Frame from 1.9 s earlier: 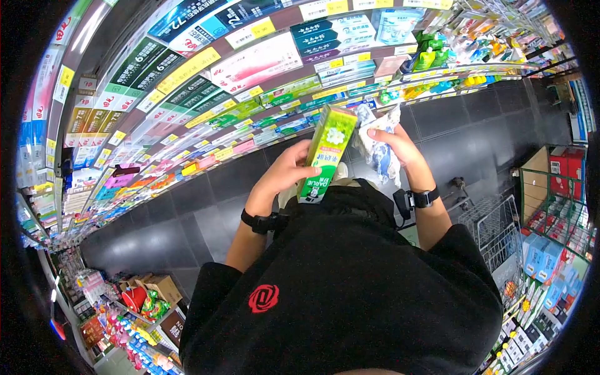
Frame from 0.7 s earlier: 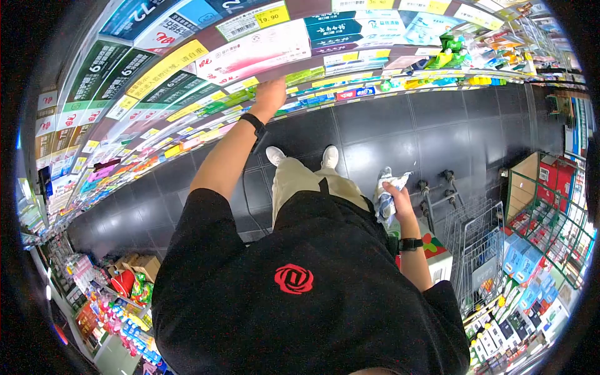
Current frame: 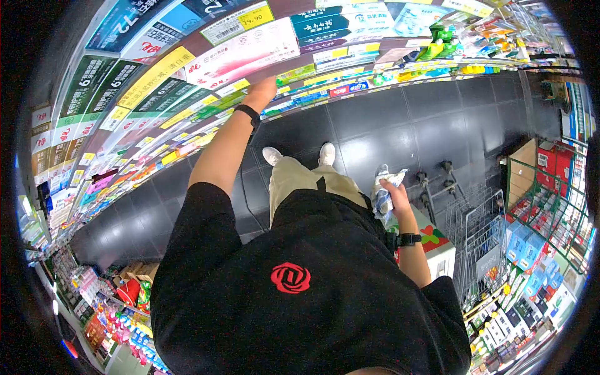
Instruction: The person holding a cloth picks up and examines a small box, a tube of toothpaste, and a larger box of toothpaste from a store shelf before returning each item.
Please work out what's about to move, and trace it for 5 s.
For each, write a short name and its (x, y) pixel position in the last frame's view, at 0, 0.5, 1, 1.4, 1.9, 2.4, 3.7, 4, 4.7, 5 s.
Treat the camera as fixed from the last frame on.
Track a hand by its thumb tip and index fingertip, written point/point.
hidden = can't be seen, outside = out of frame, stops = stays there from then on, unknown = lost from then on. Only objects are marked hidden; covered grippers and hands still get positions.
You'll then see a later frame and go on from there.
white Doctor toothpaste box: (345, 61) (345, 61) (345, 61) (345, 61) (345, 61) (345, 61) (345, 61) (345, 61) (353, 63) (357, 81)
white and blue cloth: (385, 188) (380, 176) (354, 168) (342, 188) (361, 210) (391, 205) (433, 140) (437, 138) (435, 133) (431, 133)
left hand: (274, 79)/(270, 73) (290, 143)/(290, 133) (271, 235)/(271, 236) (271, 232)/(272, 231) (280, 248)/(278, 247) (289, 234)/(286, 234) (330, 77)/(331, 81) (320, 62)/(325, 67) (325, 64)/(328, 66) (331, 83)/(332, 85)
right hand: (383, 181)/(381, 180) (378, 167)/(375, 166) (348, 163)/(346, 162) (333, 183)/(334, 182) (355, 204)/(355, 198) (388, 201)/(387, 195) (430, 133)/(429, 131) (437, 129)/(435, 128) (434, 124)/(432, 123) (430, 122)/(426, 123)

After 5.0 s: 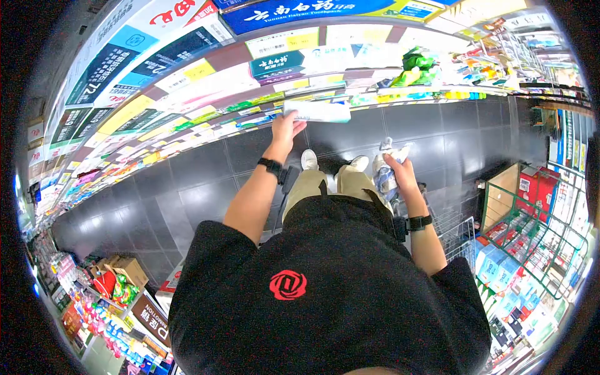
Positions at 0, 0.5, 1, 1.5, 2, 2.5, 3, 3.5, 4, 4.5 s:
white Doctor toothpaste box: (317, 112) (317, 155) (341, 163) (325, 155) (326, 152) (337, 159) (329, 149) (344, 173) (359, 184) (333, 155)
white and blue cloth: (388, 166) (356, 168) (352, 161) (371, 162) (384, 153) (385, 157) (392, 146) (372, 158) (379, 155) (387, 156)
left hand: (294, 111)/(296, 111) (305, 150)/(300, 141) (328, 156)/(321, 141) (298, 138)/(297, 127) (284, 137)/(289, 125) (299, 151)/(297, 121) (303, 140)/(304, 123) (339, 163)/(336, 140) (349, 169)/(346, 148) (315, 161)/(312, 128)
right hand: (388, 156)/(385, 155) (351, 162)/(356, 146) (356, 165)/(356, 142) (369, 158)/(371, 138) (381, 157)/(380, 138) (388, 158)/(372, 147) (380, 157)/(389, 134) (352, 176)/(356, 153) (360, 173)/(363, 148) (390, 151)/(381, 138)

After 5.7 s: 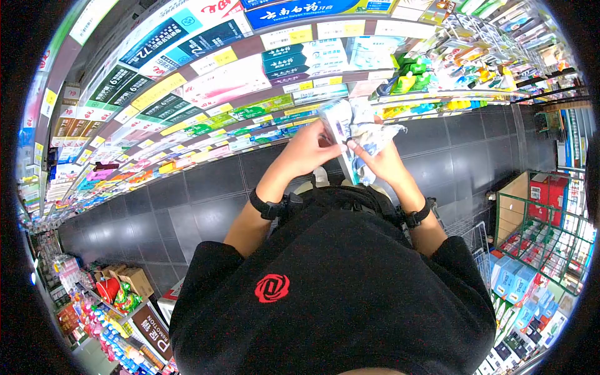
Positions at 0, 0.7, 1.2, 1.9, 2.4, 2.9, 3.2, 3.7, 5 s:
white Doctor toothpaste box: (343, 142) (318, 123) (330, 131) (342, 138) (360, 152) (329, 128) (328, 127) (325, 127) (331, 132)
white and blue cloth: (368, 134) (379, 147) (382, 145) (374, 150) (386, 137) (384, 151) (385, 146) (380, 150) (375, 151)
left hand: (343, 147)/(341, 129) (308, 125)/(309, 112) (322, 145)/(322, 124) (341, 143)/(339, 128) (360, 163)/(359, 147) (320, 137)/(321, 117) (320, 136)/(322, 117) (322, 135)/(322, 121) (325, 136)/(328, 121)
right hand: (350, 147)/(352, 130) (361, 156)/(362, 142) (383, 137)/(369, 134) (359, 159)/(361, 145) (363, 145)/(365, 133) (382, 142)/(376, 136) (376, 146)/(372, 136) (364, 154)/(370, 135) (361, 162)/(362, 145)

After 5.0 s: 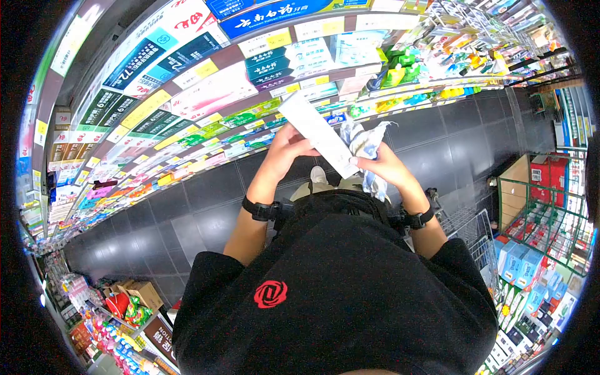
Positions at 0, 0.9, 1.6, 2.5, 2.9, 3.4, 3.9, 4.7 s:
white Doctor toothpaste box: (320, 134) (315, 128) (324, 141) (329, 142) (316, 94) stops
white and blue cloth: (367, 150) (348, 145) (374, 151) (391, 146) (400, 158) (408, 165) (408, 167) (403, 168)
left hand: (314, 139)/(316, 123) (322, 128)/(323, 124) (325, 148)/(329, 131) (319, 147)/(320, 138) (305, 108)/(301, 98) (306, 99)/(306, 95) (309, 90)/(306, 84) (308, 84)/(304, 80)
right hand: (353, 162)/(352, 144) (360, 158)/(351, 135) (359, 161)/(362, 146) (387, 156)/(393, 139) (395, 165)/(401, 153) (402, 170)/(408, 160) (401, 172)/(407, 161) (396, 173)/(403, 164)

